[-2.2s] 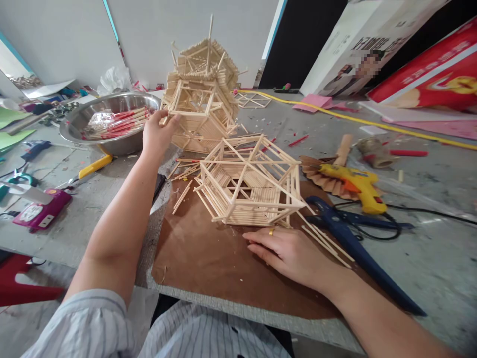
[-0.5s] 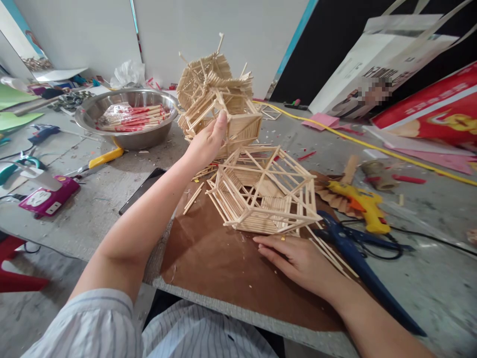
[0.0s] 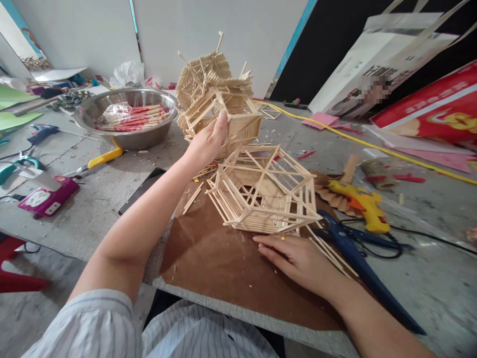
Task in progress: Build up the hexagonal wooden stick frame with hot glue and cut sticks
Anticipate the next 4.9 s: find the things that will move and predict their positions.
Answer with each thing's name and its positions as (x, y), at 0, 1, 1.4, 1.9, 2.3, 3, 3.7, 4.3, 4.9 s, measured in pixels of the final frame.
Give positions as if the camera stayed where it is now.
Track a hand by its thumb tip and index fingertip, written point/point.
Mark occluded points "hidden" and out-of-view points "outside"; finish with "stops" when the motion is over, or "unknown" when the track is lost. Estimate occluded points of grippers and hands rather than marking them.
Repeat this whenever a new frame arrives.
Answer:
left hand: (224, 116)/(231, 118) (224, 113)/(234, 119) (225, 114)/(234, 119) (223, 114)/(233, 118) (220, 116)/(230, 120) (222, 113)/(235, 117) (221, 115)/(232, 118) (227, 129)/(230, 122) (228, 124)/(221, 135)

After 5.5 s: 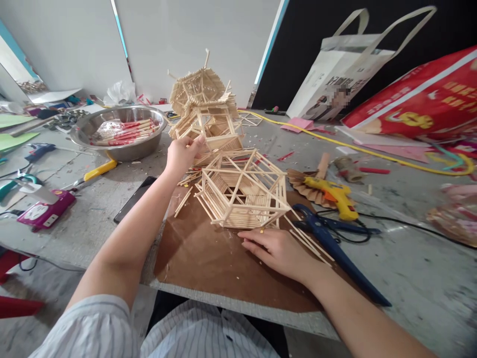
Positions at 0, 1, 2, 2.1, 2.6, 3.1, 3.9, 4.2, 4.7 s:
wooden stick pagoda model: (206, 113) (215, 111) (213, 105) (210, 99) (199, 101) (203, 108) (209, 105) stops
left hand: (203, 137)/(197, 150) (196, 143)/(190, 148) (195, 146)/(187, 145) (192, 150)/(185, 147) (184, 153)/(179, 149) (184, 160)/(181, 160) (184, 181)/(181, 176) (190, 177)/(193, 169) (199, 167)/(196, 167)
right hand: (247, 242)/(239, 237) (246, 242)/(238, 237) (246, 241)/(238, 235) (246, 240)/(237, 235) (246, 242)/(238, 236) (246, 240)/(236, 229) (243, 236)/(234, 217) (242, 235)/(234, 221) (243, 238)/(235, 224)

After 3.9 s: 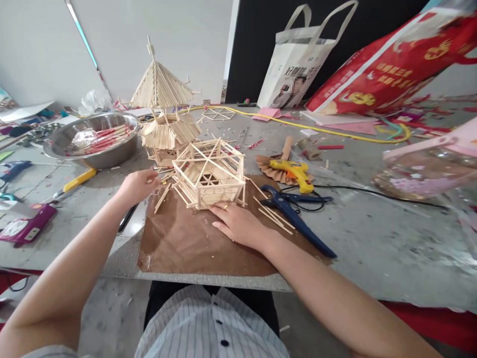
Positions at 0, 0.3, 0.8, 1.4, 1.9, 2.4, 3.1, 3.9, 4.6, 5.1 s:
hexagonal wooden stick frame: (209, 175) (209, 176) (209, 174) (208, 171) (205, 171) (203, 163) (203, 159) stops
left hand: (159, 180)/(158, 176) (166, 176)/(169, 169) (176, 166)/(175, 167) (174, 163)/(171, 159) (168, 187)/(170, 182) (166, 183)/(164, 177) (167, 171)/(170, 167) (160, 166)/(163, 161) (157, 178)/(155, 175) (155, 175)/(149, 174)
right hand: (215, 222)/(208, 206) (215, 221)/(209, 210) (216, 223)/(210, 213) (216, 222)/(209, 207) (212, 222)/(208, 201) (212, 216)/(211, 196) (214, 218)/(213, 199) unknown

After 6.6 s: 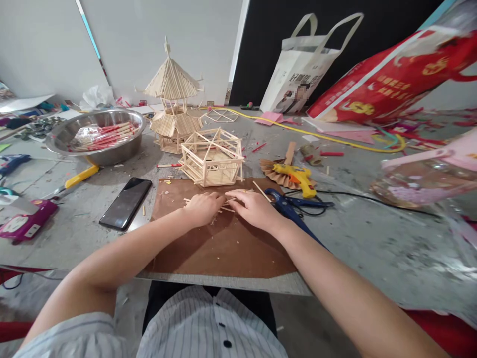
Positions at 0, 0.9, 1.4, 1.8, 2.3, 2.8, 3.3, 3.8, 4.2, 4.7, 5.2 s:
bunch of loose wooden sticks: (222, 205) (219, 208) (218, 206) (218, 206) (214, 204) (209, 191) (199, 193) stops
single thin wooden stick: hidden (231, 213) (229, 207) (229, 206) (229, 196) (228, 200) (224, 206) (226, 203) stops
left hand: (216, 210)/(221, 204) (212, 209)/(211, 201) (212, 213)/(208, 208) (211, 207)/(205, 208) (204, 199)/(202, 199) (206, 204)/(206, 202) (217, 209)/(215, 211) (216, 207)/(216, 209) (218, 210)/(216, 215) (217, 212)/(211, 218) (219, 215)/(210, 219)
right hand: (230, 201)/(222, 195) (245, 199)/(240, 195) (234, 212)/(234, 211) (237, 206)/(237, 209) (239, 201)/(237, 202) (239, 201)/(236, 203) (235, 206)/(230, 205) (236, 203)/(233, 204) (236, 203)/(233, 203) (238, 201)/(234, 198) (240, 199)/(236, 197)

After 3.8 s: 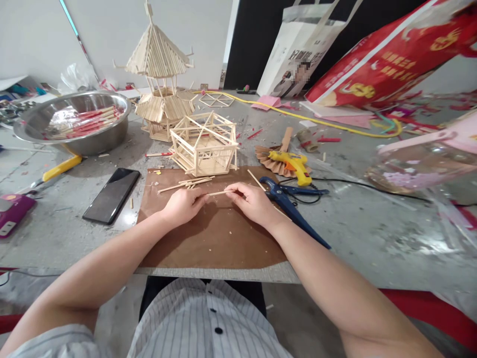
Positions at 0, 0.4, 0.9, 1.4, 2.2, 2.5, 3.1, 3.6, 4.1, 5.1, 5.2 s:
blue cutting pliers: (286, 202) (286, 202) (286, 202) (286, 202) (286, 202) (286, 202) (286, 202) (299, 185) (332, 160) (251, 179) (263, 175)
single thin wooden stick: (217, 193) (218, 194) (219, 195) (219, 195) (219, 194) (218, 195) (218, 189) (215, 186) (211, 180) (220, 178) (212, 177)
left hand: (206, 198)/(207, 200) (209, 202)/(207, 207) (207, 203)/(202, 210) (210, 206)/(201, 211) (209, 204)/(200, 210) (207, 202)/(205, 204) (206, 197)/(200, 207) (205, 195)/(200, 207) (203, 191)/(202, 199) (212, 191)/(210, 204) (210, 188)/(208, 202)
right hand: (228, 193)/(225, 194) (228, 193)/(225, 193) (229, 191)/(226, 188) (232, 189)/(228, 187) (232, 190)/(227, 185) (229, 192)/(226, 189) (280, 206)/(292, 210) (289, 195)/(300, 189) (318, 174)/(318, 177) (242, 202)/(229, 183) (247, 197)/(235, 182)

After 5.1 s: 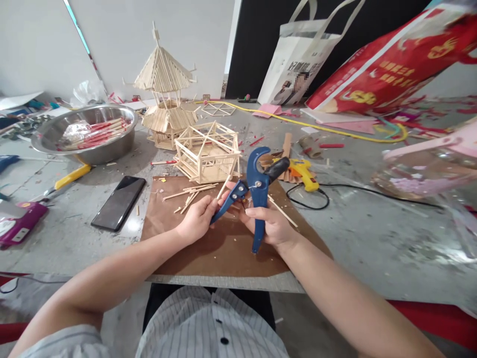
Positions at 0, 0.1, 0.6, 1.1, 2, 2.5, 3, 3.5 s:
blue cutting pliers: (255, 187) (266, 184) (242, 196) (237, 202) (237, 204) (237, 203) (236, 204) (249, 189)
single thin wooden stick: (224, 185) (216, 184) (221, 187) (227, 192) (230, 194) (230, 194) (230, 196) (189, 168)
left hand: (217, 198)/(215, 211) (215, 195)/(213, 209) (215, 199)/(212, 211) (220, 203)/(213, 216) (219, 203)/(214, 218) (220, 202)/(215, 217) (219, 206)/(214, 217) (191, 169)/(189, 184)
right hand: (246, 209)/(233, 191) (251, 204)/(239, 189) (247, 207)/(240, 190) (244, 213)/(234, 196) (244, 214)/(235, 199) (244, 214)/(235, 199) (244, 214)/(235, 195) (253, 200)/(252, 177)

